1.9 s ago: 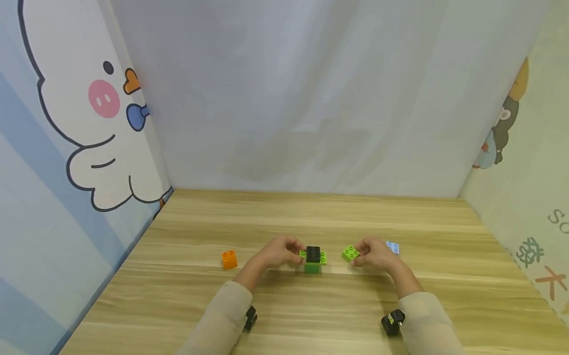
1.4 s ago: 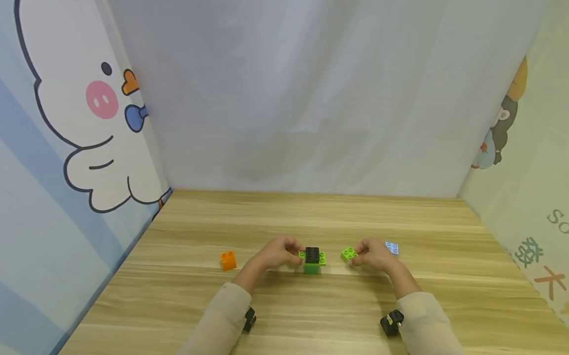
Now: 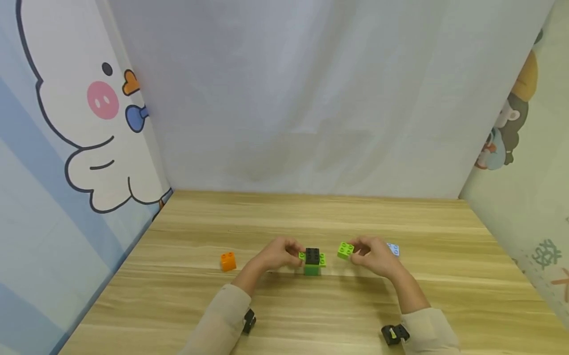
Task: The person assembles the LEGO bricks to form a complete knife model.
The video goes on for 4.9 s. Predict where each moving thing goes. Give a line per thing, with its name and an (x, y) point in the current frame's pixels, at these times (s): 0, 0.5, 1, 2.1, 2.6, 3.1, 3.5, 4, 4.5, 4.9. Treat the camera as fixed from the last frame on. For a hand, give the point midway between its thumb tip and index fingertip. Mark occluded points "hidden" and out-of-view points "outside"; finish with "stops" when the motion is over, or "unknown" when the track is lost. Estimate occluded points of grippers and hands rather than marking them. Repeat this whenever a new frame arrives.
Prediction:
lime green square brick: (345, 250) (338, 250) (328, 247) (313, 249) stops
right hand: (342, 247) (335, 245) (325, 243) (311, 245) (312, 247) (312, 248) (315, 244) (322, 246) (338, 246) (352, 245)

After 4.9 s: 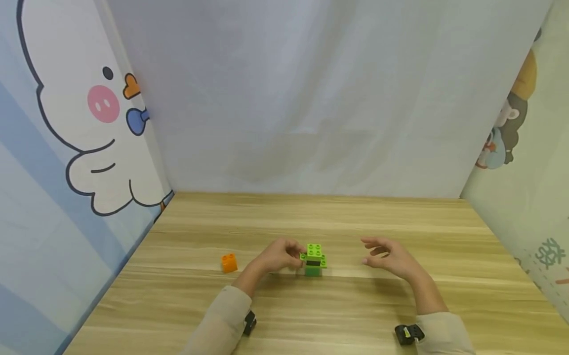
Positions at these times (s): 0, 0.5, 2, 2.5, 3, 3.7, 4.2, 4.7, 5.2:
light blue square brick: (394, 250) (394, 250) (394, 250) (393, 251) (396, 246) (390, 243) (375, 243) (365, 237) (350, 241)
right hand: (354, 245) (374, 241) (389, 247) (387, 247) (389, 243) (385, 239) (373, 239) (364, 235) (350, 238)

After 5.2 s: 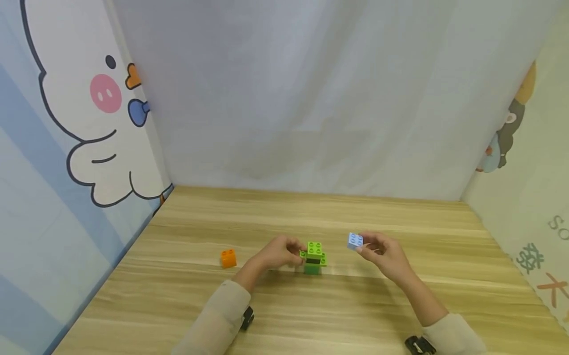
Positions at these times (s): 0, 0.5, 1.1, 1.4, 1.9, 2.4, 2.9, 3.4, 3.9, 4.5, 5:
light blue square brick: (355, 241) (342, 242) (327, 243) (321, 242) (317, 242) stops
right hand: (350, 238) (337, 239) (325, 239) (319, 239) (315, 238) (313, 239) (314, 241) stops

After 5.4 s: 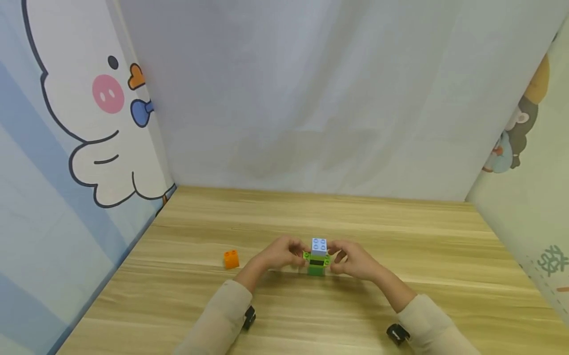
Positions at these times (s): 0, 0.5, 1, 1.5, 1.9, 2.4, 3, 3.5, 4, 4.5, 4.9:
left hand: (303, 254) (305, 253) (301, 251) (292, 254) (284, 256) (271, 251) (249, 245) (238, 246) (230, 251) (232, 254) (233, 258)

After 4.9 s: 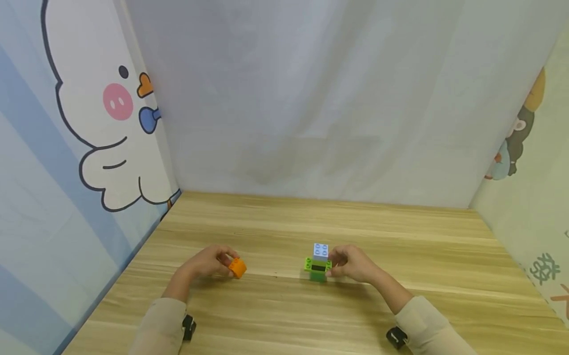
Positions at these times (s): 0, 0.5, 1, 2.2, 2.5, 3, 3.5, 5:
orange curved brick: (237, 267) (238, 263) (244, 261) (272, 245) (280, 243) (291, 243) (302, 238) (321, 243)
left hand: (236, 262) (235, 258) (241, 258) (267, 241) (277, 240) (287, 239) (298, 234) (315, 238)

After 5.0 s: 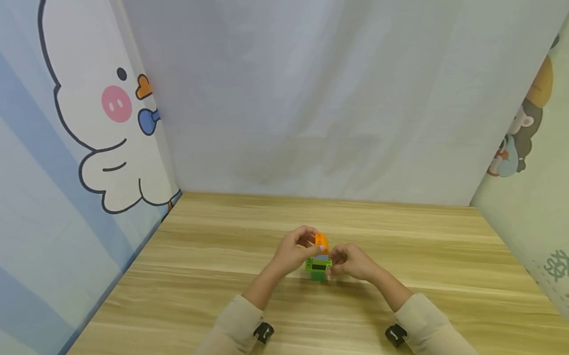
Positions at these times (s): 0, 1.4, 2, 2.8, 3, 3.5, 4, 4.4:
lime green square brick: (320, 262) (320, 262) (320, 260) (319, 243) (319, 242) (320, 238) (323, 241) (324, 243)
light blue square brick: (321, 257) (322, 257) (323, 255) (320, 237) (320, 235) (320, 231) (323, 234) (323, 237)
orange curved brick: (322, 243) (322, 244) (321, 242) (320, 225) (319, 223) (320, 221) (323, 224) (323, 229)
green and black brick knife handle: (318, 270) (319, 270) (319, 269) (317, 259) (317, 258) (318, 255) (322, 257) (322, 259)
left hand: (316, 237) (316, 238) (314, 238) (312, 224) (312, 223) (312, 224) (313, 229) (314, 233)
right hand: (322, 260) (321, 261) (323, 257) (320, 241) (320, 241) (320, 240) (323, 244) (324, 246)

